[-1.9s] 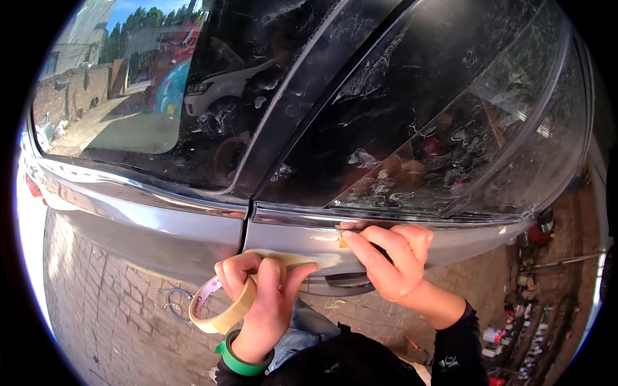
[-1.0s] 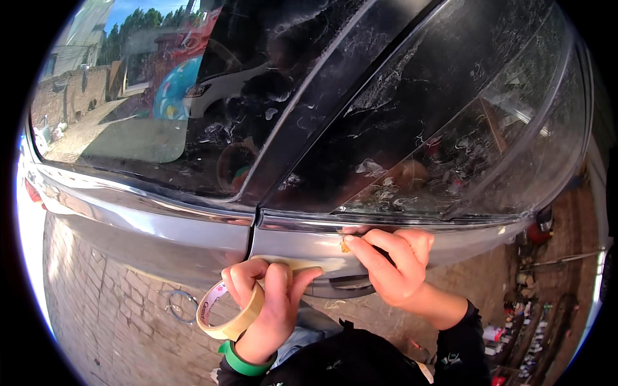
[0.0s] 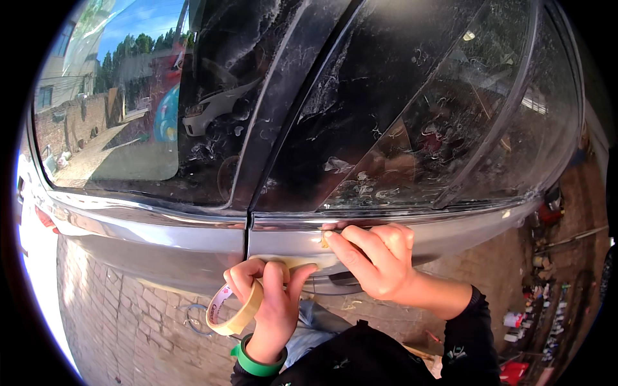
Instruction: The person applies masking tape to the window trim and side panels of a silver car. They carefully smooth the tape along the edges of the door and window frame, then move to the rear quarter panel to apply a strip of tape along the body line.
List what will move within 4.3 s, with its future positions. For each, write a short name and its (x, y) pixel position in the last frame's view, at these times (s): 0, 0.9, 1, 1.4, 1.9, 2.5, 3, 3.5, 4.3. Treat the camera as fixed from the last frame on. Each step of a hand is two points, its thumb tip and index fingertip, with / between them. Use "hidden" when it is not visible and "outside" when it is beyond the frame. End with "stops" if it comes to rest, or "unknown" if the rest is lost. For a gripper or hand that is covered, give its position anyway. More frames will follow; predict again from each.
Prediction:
small folded piece of sandpaper: (324, 241) (342, 238) (335, 240) (339, 243) (338, 242) (347, 241) (333, 243) (343, 238) (328, 241)
right hand: (351, 253)/(340, 233) (358, 249)/(355, 228) (352, 252)/(348, 232) (356, 244)/(347, 233) (356, 241)/(349, 232) (361, 245)/(354, 230) (354, 248)/(343, 236) (358, 246)/(354, 230) (349, 250)/(340, 233)

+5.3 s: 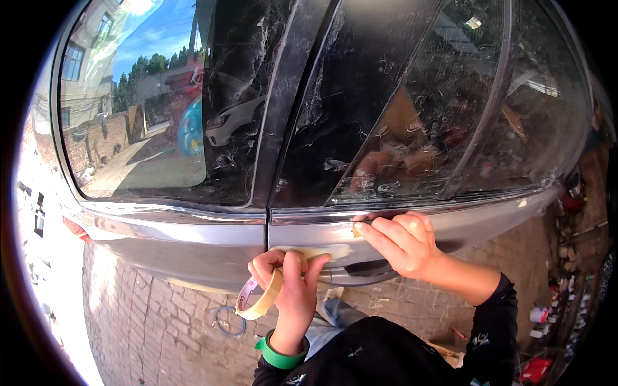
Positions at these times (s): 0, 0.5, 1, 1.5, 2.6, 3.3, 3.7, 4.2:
beige masking tape roll: (259, 293) (257, 292) (255, 286) (282, 298) (164, 257) (204, 264) (191, 264) (194, 265)
small folded piece of sandpaper: (356, 231) (337, 230) (355, 269) (368, 287) (331, 265) (309, 275) (353, 240) (347, 237)
left hand: (322, 255)/(299, 269) (326, 254)/(301, 262) (320, 252)/(297, 261) (360, 298)/(354, 292) (243, 260)/(251, 259) (276, 274)/(297, 271) (251, 251)/(264, 245) (253, 251)/(266, 246)
right hand: (364, 240)/(356, 224) (359, 242)/(350, 225) (368, 271)/(361, 259) (368, 295)/(365, 284) (342, 255)/(343, 258) (307, 284)/(311, 277) (359, 253)/(359, 235) (359, 252)/(355, 232)

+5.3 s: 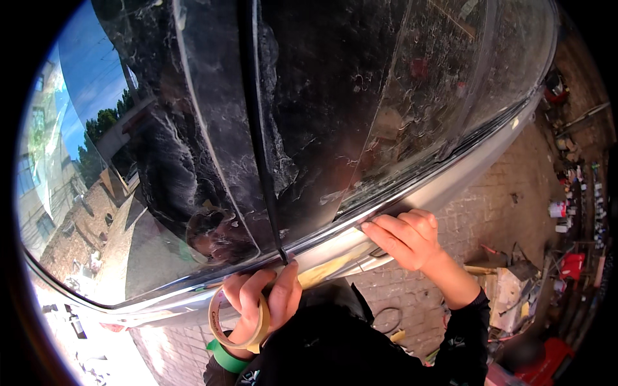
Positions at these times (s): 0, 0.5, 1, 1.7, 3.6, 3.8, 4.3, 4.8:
beige masking tape roll: (238, 317) (241, 316) (241, 318) (242, 315) (242, 315) (239, 314) (217, 339) (210, 345)
small folded piece of sandpaper: (363, 228) (350, 233) (357, 230) (357, 230) (345, 236) (362, 225) (336, 234) (330, 279)
left hand: (283, 276)/(292, 269) (284, 275)/(295, 268) (283, 276)/(294, 269) (284, 274)/(295, 266) (282, 276)/(294, 265) (282, 276)/(297, 267) (262, 315)/(265, 313) (254, 322)/(255, 323)
right hand: (376, 230)/(369, 222) (374, 237)/(362, 229) (372, 233)/(363, 228) (373, 235)/(364, 228) (367, 233)/(356, 229) (367, 235)/(356, 227) (360, 238)/(345, 228) (342, 280)/(329, 277)

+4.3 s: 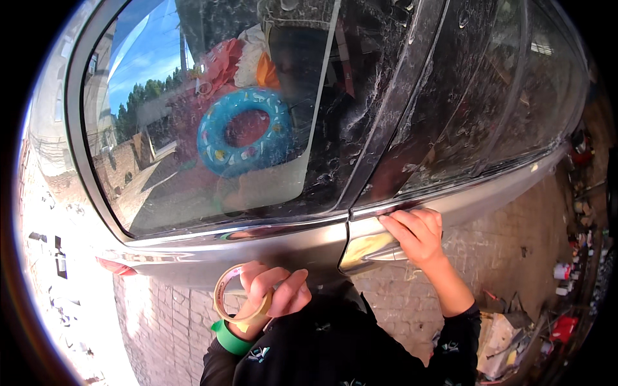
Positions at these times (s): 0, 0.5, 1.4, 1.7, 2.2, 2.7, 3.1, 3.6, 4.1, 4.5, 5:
beige masking tape roll: (243, 294) (229, 301) (411, 313) (451, 298) (485, 270) (502, 238) (507, 237) (485, 238) (482, 235) (484, 235) hidden
small folded piece of sandpaper: (380, 220) (367, 257) (440, 319) (472, 307) (500, 275) (532, 223) (523, 186) (507, 174) stops
left hand: (296, 280)/(303, 276) (283, 288)/(287, 287) (434, 325)/(437, 321) (460, 320)/(465, 312) (487, 281)/(490, 258) (507, 252)/(507, 231) (509, 244)/(504, 223) (489, 246)/(485, 222) (485, 245)/(482, 220) stops
right hand: (398, 229)/(391, 215) (376, 262)/(370, 253) (436, 321)/(438, 316) (470, 307)/(472, 305) (498, 277)/(499, 276) (531, 225)/(531, 224) (523, 186)/(528, 183) (509, 178)/(512, 172) (510, 183)/(511, 173) stops

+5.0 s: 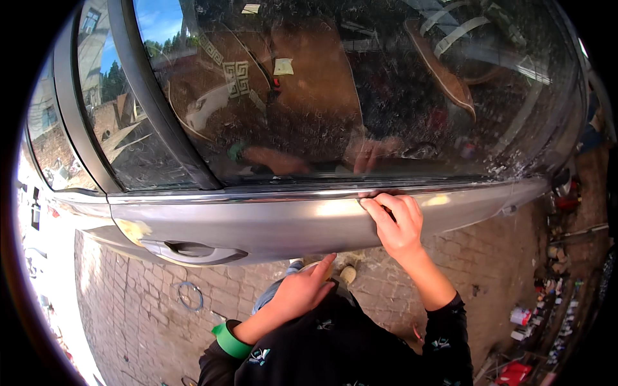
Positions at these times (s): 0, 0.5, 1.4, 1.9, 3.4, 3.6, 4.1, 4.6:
beige masking tape roll: hidden hidden hidden hidden (454, 264) (464, 248) (483, 233) (504, 239)
small folded piece of sandpaper: (362, 202) (378, 200) (407, 279) (436, 278) (496, 234) (513, 209) (525, 190) (541, 193)
left hand: (330, 286)/(331, 253) (322, 285)/(322, 253) (405, 290)/(406, 280) (431, 289)/(433, 282) (451, 271)/(457, 257) (460, 255)/(466, 242) (483, 241)/(484, 227) (504, 244)/(503, 232)
right hand: (369, 214)/(363, 197) (382, 207)/(377, 196) (411, 284)/(412, 281) (443, 277)/(445, 273) (494, 239)/(497, 237) (511, 209)/(515, 207) (523, 190)/(527, 189) (540, 192)/(541, 191)

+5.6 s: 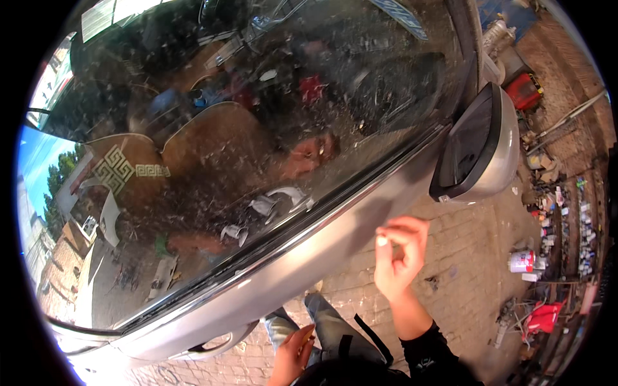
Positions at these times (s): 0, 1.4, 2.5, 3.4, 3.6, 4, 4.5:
beige masking tape roll: (305, 345) hidden (274, 356) (245, 347) stops
small folded piece of sandpaper: (381, 236) (245, 346) (276, 353) (276, 264) stops
left hand: (314, 341)/(311, 324) (293, 361)/(297, 352) (282, 358)/(277, 347) (237, 344)/(238, 335) stops
right hand: (378, 240)/(375, 237) (265, 362)/(245, 350) (273, 354)/(266, 351) (292, 266)/(277, 264) (291, 268)/(276, 265) (292, 263)/(280, 261) (290, 263)/(280, 261)

